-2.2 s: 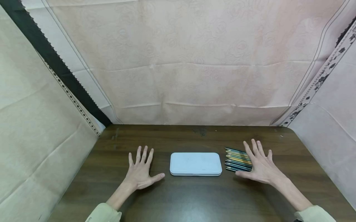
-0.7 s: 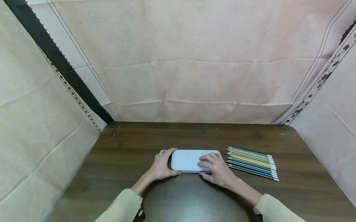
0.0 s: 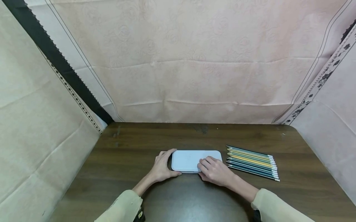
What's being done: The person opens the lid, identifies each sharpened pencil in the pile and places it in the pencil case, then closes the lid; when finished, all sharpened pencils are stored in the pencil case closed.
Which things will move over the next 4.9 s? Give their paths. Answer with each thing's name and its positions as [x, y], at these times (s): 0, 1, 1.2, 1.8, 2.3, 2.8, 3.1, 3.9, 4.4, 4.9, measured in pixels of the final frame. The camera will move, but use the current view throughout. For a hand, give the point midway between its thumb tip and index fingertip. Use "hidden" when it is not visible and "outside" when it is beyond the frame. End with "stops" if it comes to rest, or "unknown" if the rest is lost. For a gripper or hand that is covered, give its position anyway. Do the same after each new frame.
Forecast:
light blue pencil case: [197, 162] [197, 161] [197, 161] [197, 154] stops
right hand: [197, 169] [205, 158] [212, 149] [217, 135] [217, 134] [218, 136] [227, 141] [261, 170] [266, 174] [268, 176]

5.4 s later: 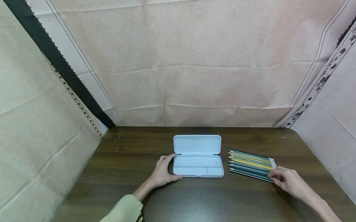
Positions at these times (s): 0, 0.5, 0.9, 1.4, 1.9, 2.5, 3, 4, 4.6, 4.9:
pale blue pencil: [254, 175] [254, 175] [251, 171] [235, 166] [221, 164] [208, 163] [200, 163] stops
right hand: [269, 179] [268, 180] [263, 175] [246, 170] [233, 166] [218, 165] [211, 164] [228, 161] [260, 170] [266, 171]

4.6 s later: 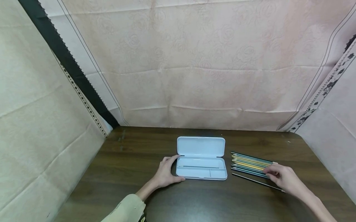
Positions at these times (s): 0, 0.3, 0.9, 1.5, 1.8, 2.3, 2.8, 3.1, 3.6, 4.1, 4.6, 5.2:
teal pencil: [256, 174] [256, 174] [256, 174] [256, 174] [256, 174] [257, 174] [256, 172] [253, 170] [240, 167] [229, 166] [220, 164] [210, 164]
right hand: [264, 174] [270, 175] [274, 177] [273, 178] [273, 178] [270, 178] [270, 176] [267, 175] [253, 172] [240, 169] [231, 167] [222, 166]

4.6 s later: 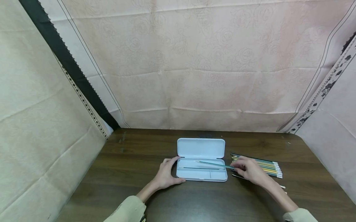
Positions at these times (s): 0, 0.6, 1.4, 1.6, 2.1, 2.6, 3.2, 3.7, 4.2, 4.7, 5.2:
teal pencil: [220, 165] [210, 165] [202, 167] stops
right hand: [231, 169] [222, 167] [216, 167] [215, 167] [227, 166] [255, 170] [268, 172] stops

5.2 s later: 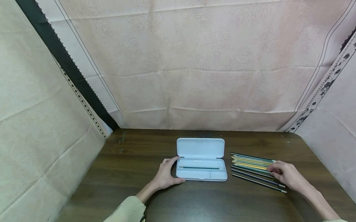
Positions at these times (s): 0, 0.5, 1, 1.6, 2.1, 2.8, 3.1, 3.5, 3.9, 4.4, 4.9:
teal pencil: [256, 170] [254, 169] [247, 168] [235, 166] [226, 165] [213, 166] [208, 166] [203, 167] [202, 167] [202, 162] [202, 166]
right hand: [268, 172] [264, 172] [257, 171] [244, 169] [234, 168] [223, 168] [218, 167] [214, 168] [212, 168] [215, 166] [244, 163]

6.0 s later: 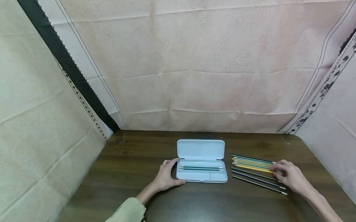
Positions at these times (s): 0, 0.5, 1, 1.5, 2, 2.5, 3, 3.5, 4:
yellow pencil: [257, 169] [257, 169] [257, 169] [257, 170] [257, 170] [255, 169] [244, 166] [230, 166] [217, 165]
right hand: [271, 172] [271, 173] [271, 173] [271, 174] [270, 174] [266, 172] [255, 170] [241, 169] [228, 168]

